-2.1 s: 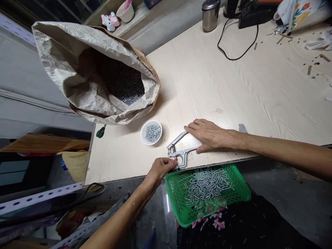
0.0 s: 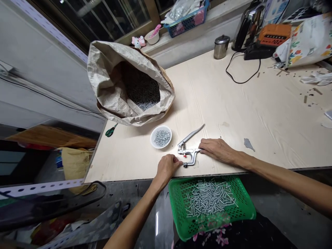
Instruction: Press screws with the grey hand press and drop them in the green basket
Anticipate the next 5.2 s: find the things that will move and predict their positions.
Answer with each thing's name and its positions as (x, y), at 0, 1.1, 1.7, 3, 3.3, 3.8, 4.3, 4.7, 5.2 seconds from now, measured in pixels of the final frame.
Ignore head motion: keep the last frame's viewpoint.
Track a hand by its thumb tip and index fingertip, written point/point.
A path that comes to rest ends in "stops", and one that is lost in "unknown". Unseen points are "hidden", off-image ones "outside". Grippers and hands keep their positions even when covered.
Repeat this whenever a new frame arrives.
grey hand press: (189, 149) (189, 146) (190, 146) (188, 150) (190, 153) (190, 154) (195, 151) (198, 150) (187, 159)
left hand: (181, 161)/(178, 165) (159, 129)/(160, 127) (161, 128)/(162, 128) (189, 161)/(184, 164) (191, 164)/(185, 169) (192, 164)/(185, 169) (197, 159)/(192, 146) (200, 152)/(198, 151) (173, 158)/(176, 158)
right hand: (200, 150)/(202, 152) (201, 147)/(203, 150) (201, 146)/(203, 150) (204, 149)/(203, 154) (200, 159)/(198, 148) (205, 157)/(199, 140) (205, 156)/(202, 147) (204, 150)/(205, 149) (204, 166)/(195, 143)

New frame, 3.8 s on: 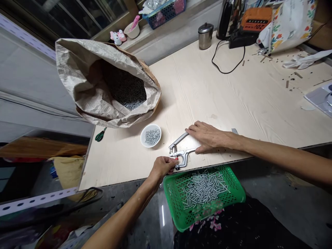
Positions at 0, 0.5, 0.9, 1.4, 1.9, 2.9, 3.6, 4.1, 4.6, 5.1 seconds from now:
grey hand press: (181, 150) (185, 147) (188, 145) (178, 155) (178, 153) (173, 152) (173, 157) stops
left hand: (182, 160)/(177, 166) (188, 155)/(182, 143) (190, 148)/(189, 147) (163, 157)/(167, 156) (171, 163)/(170, 166) (148, 137)/(152, 140) (164, 166)/(165, 166) (169, 167)/(169, 166) (170, 165)/(169, 164) (167, 164)/(167, 162)
right hand: (196, 151)/(189, 136) (195, 150)/(192, 142) (194, 145)/(195, 144) (195, 160)/(184, 139) (191, 153)/(191, 153) (188, 152)/(188, 153) (190, 158)/(190, 161) (188, 158)/(190, 161) stops

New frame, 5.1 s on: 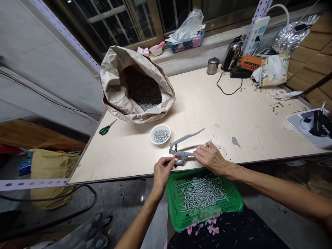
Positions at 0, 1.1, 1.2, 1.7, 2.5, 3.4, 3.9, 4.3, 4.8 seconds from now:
grey hand press: (182, 152) (182, 154) (182, 154) (182, 153) (186, 152) (190, 149) (189, 148) (181, 154) (181, 151)
left hand: (176, 159)/(174, 159) (180, 165)/(174, 167) (180, 165)/(174, 166) (179, 163)/(175, 165) (186, 158)/(183, 150) (195, 149)/(192, 150) (195, 150)/(192, 149) (167, 154)/(167, 158) (165, 156)/(166, 160)
right hand: (196, 153)/(198, 158) (194, 154)/(197, 157) (195, 155)/(197, 157) (196, 164)/(187, 140) (193, 159)/(187, 141) (195, 148)/(197, 148) (195, 150)/(196, 148) (191, 158)/(192, 153) (192, 152)/(194, 154)

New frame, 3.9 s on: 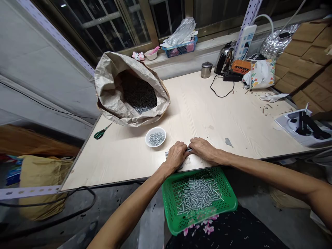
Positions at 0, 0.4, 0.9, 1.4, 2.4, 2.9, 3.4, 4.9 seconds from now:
grey hand press: (185, 151) (177, 156) (177, 153) (187, 141) (185, 143) (182, 141) (182, 145) (184, 147)
left hand: (191, 153)/(187, 151) (163, 157)/(163, 161) (161, 159)/(162, 163) (174, 156)/(170, 156) (181, 147)/(183, 145) (197, 155)/(198, 146) (150, 133)/(152, 134) (180, 153)/(179, 155)
right hand: (191, 152)/(192, 150) (187, 161)/(187, 156) (187, 154)/(189, 156) (196, 145)/(196, 145) (194, 144)/(193, 144) (190, 129)/(191, 132) (191, 142)/(190, 145) (194, 150)/(192, 151)

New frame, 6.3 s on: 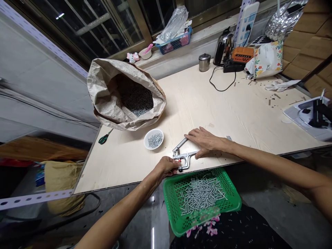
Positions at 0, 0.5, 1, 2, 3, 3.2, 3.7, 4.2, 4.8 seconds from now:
grey hand press: (183, 153) (187, 151) (189, 150) (178, 155) (178, 148) stops
left hand: (185, 163)/(179, 168) (189, 157)/(186, 150) (193, 153)/(191, 146) (178, 164)/(176, 170) (153, 141)/(156, 143) (153, 141)/(156, 144) (164, 153)/(166, 156) (167, 156)/(170, 159) (172, 155)/(173, 156)
right hand: (196, 158)/(185, 138) (194, 156)/(189, 144) (198, 153)/(194, 146) (188, 153)/(188, 154) (187, 147)/(187, 148) (188, 147)/(187, 148) (187, 147)/(186, 146) (186, 147)/(187, 147) (186, 150)/(187, 151)

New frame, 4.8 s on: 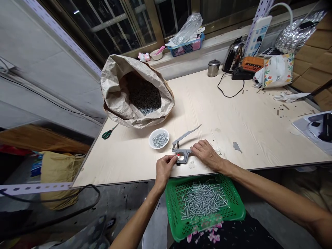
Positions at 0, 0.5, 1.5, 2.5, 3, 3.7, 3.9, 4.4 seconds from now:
grey hand press: (183, 150) (183, 153) (187, 157) (189, 157) (197, 154) (196, 154) (194, 152) (183, 158)
small silver screw: (177, 157) (179, 162) (184, 167) (185, 167) hidden hidden hidden hidden
left hand: (177, 156)/(177, 157) (181, 160)/(176, 167) (185, 167)/(180, 174) (186, 166)/(182, 174) (199, 159)/(200, 144) (202, 154)/(199, 157) (194, 154)/(192, 147) (182, 167)/(177, 175)
right hand: (192, 152)/(192, 153) (191, 153)/(194, 154) (188, 140)/(188, 141) (201, 161)/(191, 145) (205, 163)/(199, 148) (199, 155)/(202, 156) (201, 160)/(196, 148) (193, 159)/(193, 160)

